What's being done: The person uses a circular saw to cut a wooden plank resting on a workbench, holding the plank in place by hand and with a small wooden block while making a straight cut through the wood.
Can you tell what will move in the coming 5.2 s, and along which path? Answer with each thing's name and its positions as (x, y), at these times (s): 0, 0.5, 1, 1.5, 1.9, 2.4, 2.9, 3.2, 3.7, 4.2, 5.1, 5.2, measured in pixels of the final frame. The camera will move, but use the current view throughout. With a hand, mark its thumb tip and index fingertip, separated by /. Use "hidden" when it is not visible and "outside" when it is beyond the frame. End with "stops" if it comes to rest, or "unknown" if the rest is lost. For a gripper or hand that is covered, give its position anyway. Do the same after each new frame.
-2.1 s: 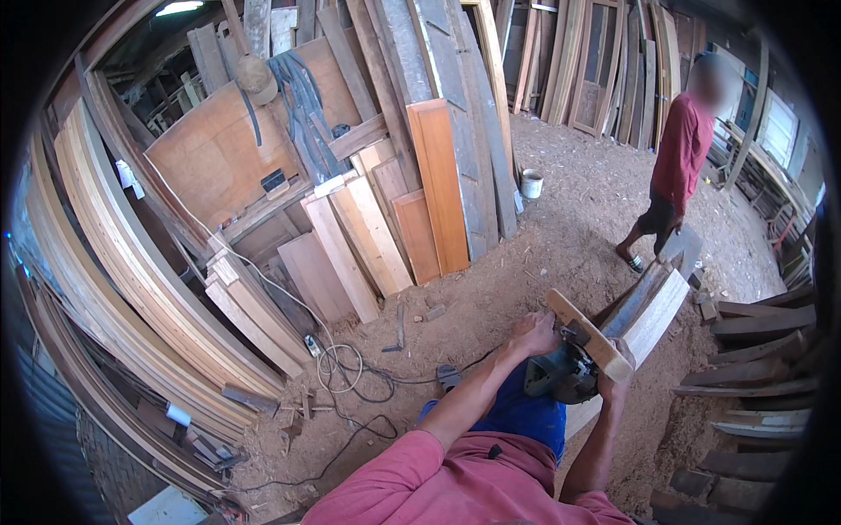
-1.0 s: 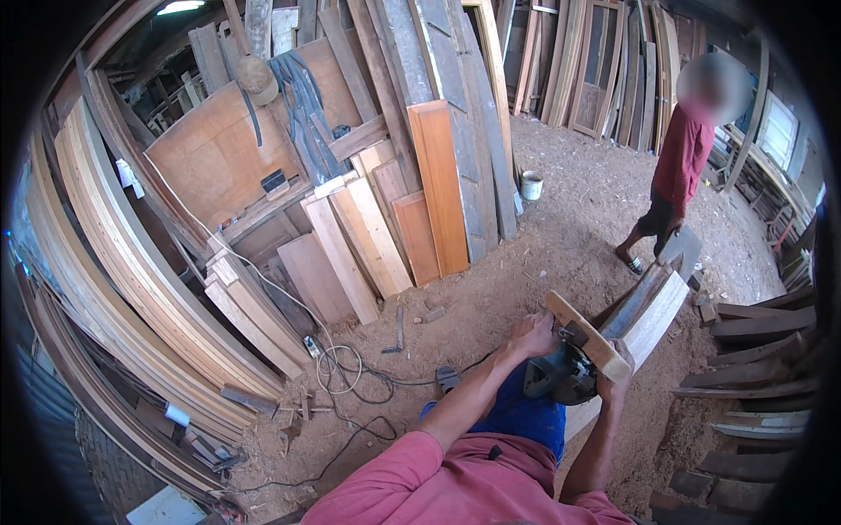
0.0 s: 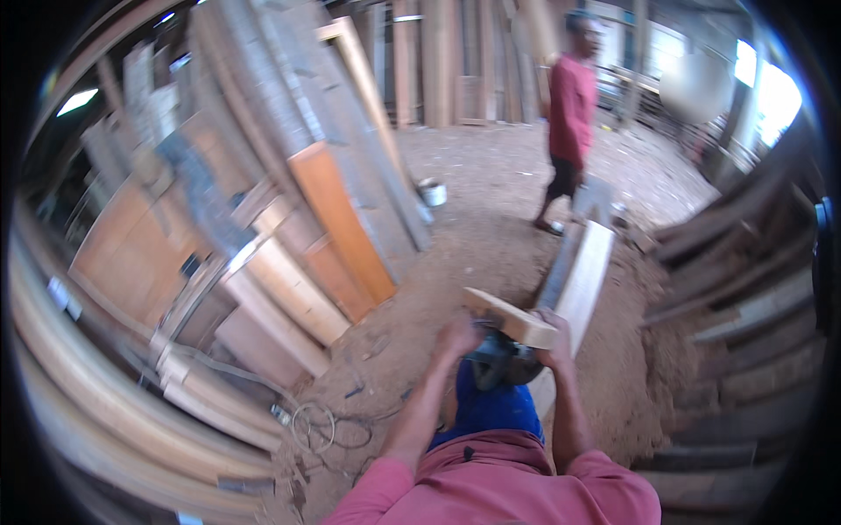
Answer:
right hand: (533, 315)/(530, 317) (534, 317)/(532, 319) (613, 228)/(623, 208) (550, 301)/(547, 299) (534, 309)/(532, 310) (540, 314)/(536, 315) (537, 314)/(533, 314) (539, 315)/(534, 316) (541, 314)/(536, 315) (539, 312)/(535, 313) (544, 315)/(541, 315) (544, 315)/(541, 316)

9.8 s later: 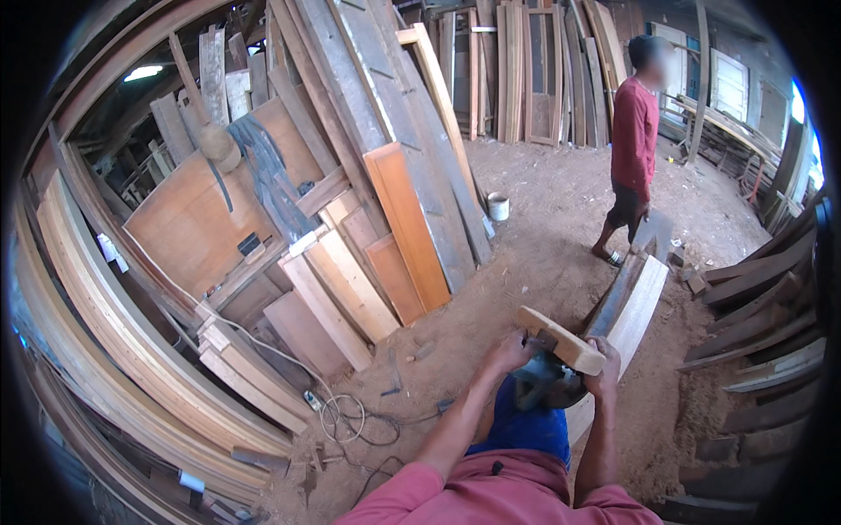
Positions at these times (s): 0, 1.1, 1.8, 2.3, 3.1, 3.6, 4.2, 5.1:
right hand: (591, 339)/(586, 341) (588, 338)/(583, 340) (590, 340)/(586, 342) (590, 340)/(587, 342) (594, 339)/(587, 342) (593, 338)/(587, 341) (594, 338)/(588, 340) (616, 366)/(615, 361)

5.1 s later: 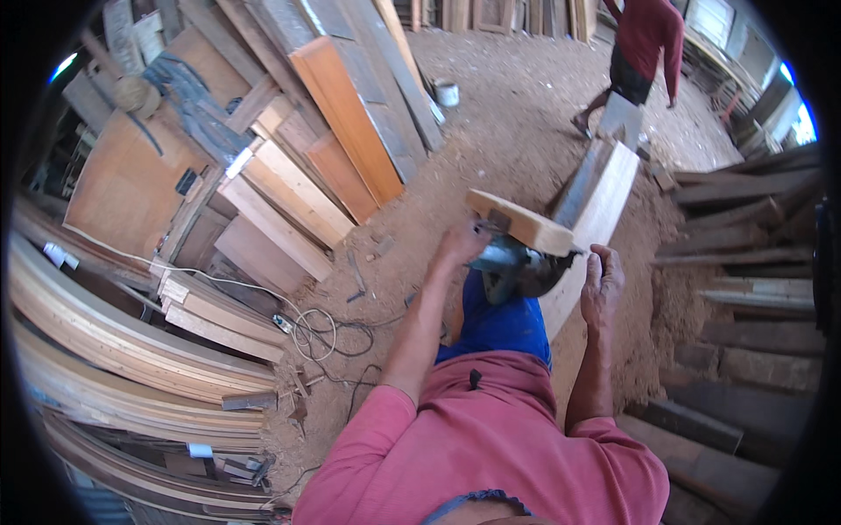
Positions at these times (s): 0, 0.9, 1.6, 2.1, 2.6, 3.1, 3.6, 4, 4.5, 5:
circular saw with wooden guide block: (518, 256) (505, 257) (506, 255) (503, 255) (499, 261) (501, 258) (499, 256) (499, 251) (507, 249) (511, 251)
left hand: (486, 233)/(480, 225) (470, 237)/(468, 229) (469, 238)/(468, 227) (471, 245)/(469, 227) (466, 254)/(464, 236) (467, 250)/(466, 233) (462, 285)/(454, 271) (496, 292)/(483, 271) (495, 287)/(488, 270) (463, 237)/(458, 227)
right hand: (595, 257)/(593, 250) (487, 298)/(498, 289) (490, 296)/(502, 296) (486, 298)/(499, 295) (576, 266)/(565, 265) (561, 257)/(557, 260) (554, 260)/(557, 262) (554, 252)/(554, 255) (567, 251)/(562, 256) (560, 256)/(558, 258)

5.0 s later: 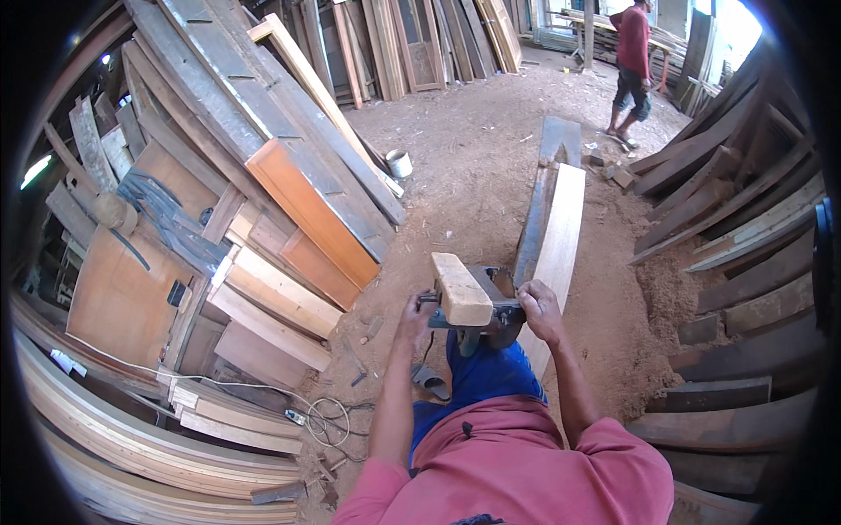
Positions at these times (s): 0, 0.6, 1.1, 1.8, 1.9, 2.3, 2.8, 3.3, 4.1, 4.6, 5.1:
circular saw with wooden guide block: (478, 306) (483, 304) (476, 311) (397, 354) (391, 367) (349, 378) (372, 371) (376, 362) (355, 364) (387, 349) (446, 335)
red-handled pliers: hidden hidden hidden hidden hidden hidden outside (477, 524) outside (159, 351) (159, 351)
left hand: (433, 305)/(427, 297) (445, 300)/(439, 293) (443, 314)/(432, 307) (378, 381)/(388, 369) (375, 396)/(389, 381) (361, 410)/(374, 391) (370, 480)/(375, 488) (474, 508)/(495, 512) outside (349, 463)/(357, 462) (332, 408)/(335, 411)
right hand: (523, 296)/(522, 298) (512, 358)/(511, 356) (471, 356)/(487, 336) (429, 390)/(423, 361) (424, 404)/(410, 378) (367, 391)/(358, 380) (368, 371)/(367, 366) (357, 355)/(362, 353) (342, 351)/(346, 350) (381, 336)/(383, 338) (439, 336)/(444, 339)

